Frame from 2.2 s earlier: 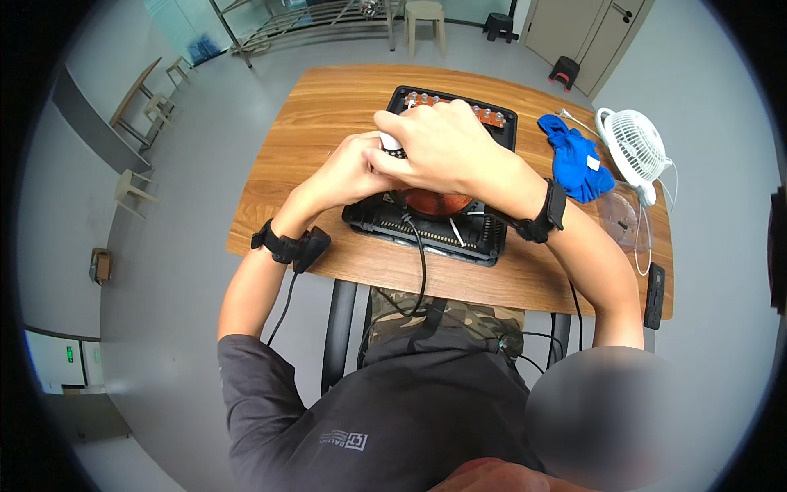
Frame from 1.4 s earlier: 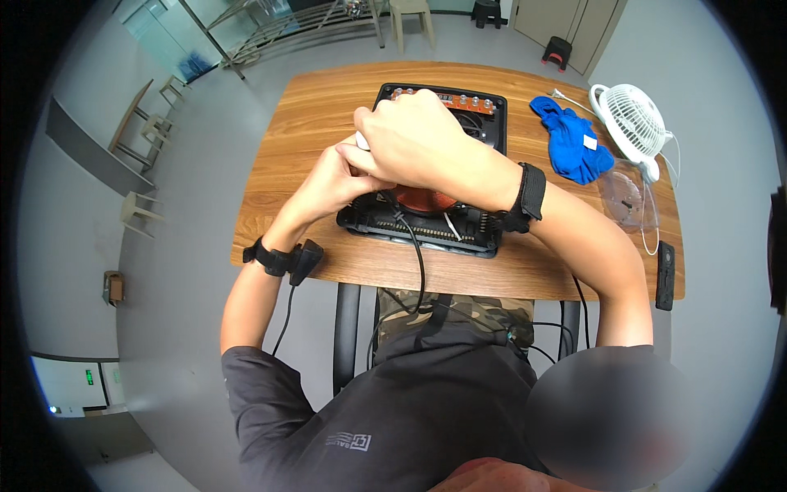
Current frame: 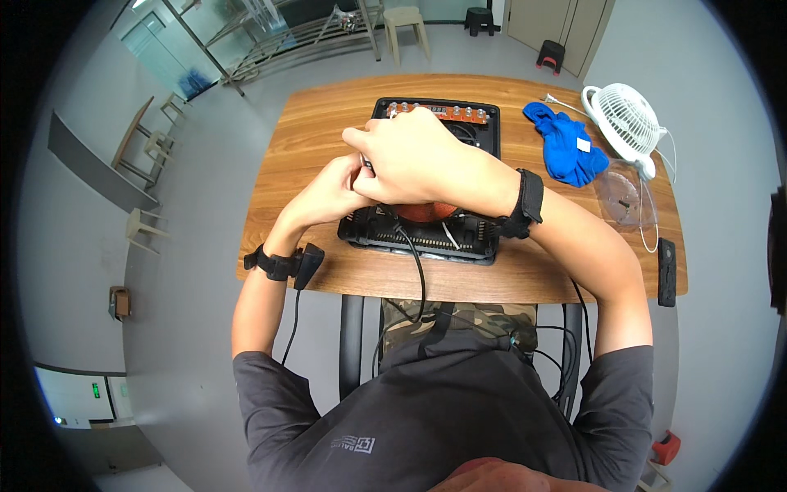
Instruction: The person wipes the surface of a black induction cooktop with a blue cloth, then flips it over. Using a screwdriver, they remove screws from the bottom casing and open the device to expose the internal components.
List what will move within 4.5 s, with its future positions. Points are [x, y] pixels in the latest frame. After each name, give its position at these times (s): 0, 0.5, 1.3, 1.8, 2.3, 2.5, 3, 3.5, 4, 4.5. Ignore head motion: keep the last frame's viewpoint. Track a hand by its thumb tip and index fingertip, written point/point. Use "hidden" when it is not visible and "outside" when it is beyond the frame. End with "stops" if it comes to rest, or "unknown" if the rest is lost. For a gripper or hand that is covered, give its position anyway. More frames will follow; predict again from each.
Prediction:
red and white handled screwdriver: [368, 164] [368, 162] [369, 161] [372, 163] [376, 158] [378, 158] [381, 154] [563, 233] [558, 237] [540, 212]
left hand: [381, 193]/[381, 174] [384, 195]/[379, 175] [390, 192]/[386, 173] [386, 197]/[385, 181] [403, 196]/[395, 178] [396, 192]/[386, 179] [402, 189]/[386, 180] [395, 217]/[386, 211] stops
right hand: [363, 173]/[371, 148] [363, 169]/[371, 142] [367, 163]/[381, 137] [369, 167]/[378, 134] [365, 165]/[379, 131] [369, 162]/[379, 130] [368, 148]/[386, 123] [492, 130]/[514, 123] [516, 157]/[534, 155] [513, 164]/[530, 158]

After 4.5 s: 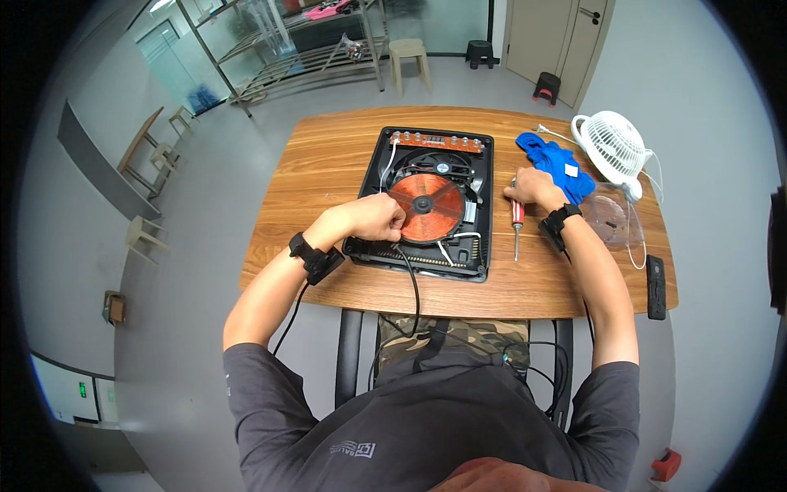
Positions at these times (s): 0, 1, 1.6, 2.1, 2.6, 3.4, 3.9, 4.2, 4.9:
round copper induction coil: [423, 204] [423, 204] [423, 204] [426, 205] [425, 200] [426, 199] [431, 193] [444, 185] [445, 183]
left hand: [395, 233]/[390, 230] [312, 222]/[308, 223] [374, 224]/[371, 210] [381, 227]/[377, 221] [386, 222]/[382, 215] [386, 203]/[378, 214] [389, 188]/[381, 207] [404, 178]/[393, 196] [404, 179]/[396, 193]
right hand: [507, 191]/[523, 186] [504, 185]/[521, 180] [456, 168]/[468, 167] [447, 178]/[460, 179] [446, 169]/[461, 174] [444, 166]/[460, 175] [449, 159]/[463, 170] [462, 152]/[476, 163] [464, 156]/[479, 166]

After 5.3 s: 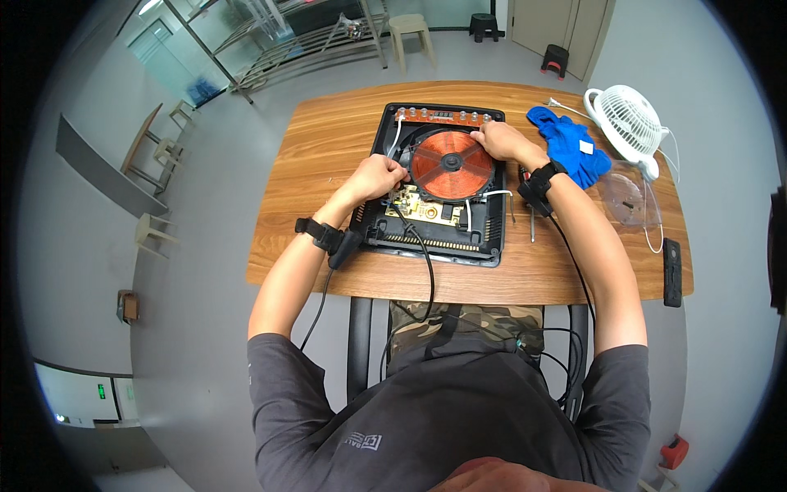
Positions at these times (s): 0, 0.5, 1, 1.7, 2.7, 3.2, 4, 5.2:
red and white handled screwdriver: [529, 199] [529, 199] [529, 199] [529, 199] [503, 90] [382, 134] [383, 149] [386, 155]
left hand: [404, 170]/[404, 181] [408, 174]/[404, 185] [410, 177]/[404, 186] [381, 189]/[378, 188] [414, 150]/[411, 145] [392, 151]/[385, 149] [394, 161]/[384, 158] [391, 157]/[382, 156]
right hand: [471, 133]/[485, 143] [469, 135]/[485, 143] [470, 134]/[485, 144] [478, 129]/[495, 136] [484, 62]/[502, 69] [367, 115]/[387, 103] [371, 130]/[385, 116] [367, 134]/[384, 131]

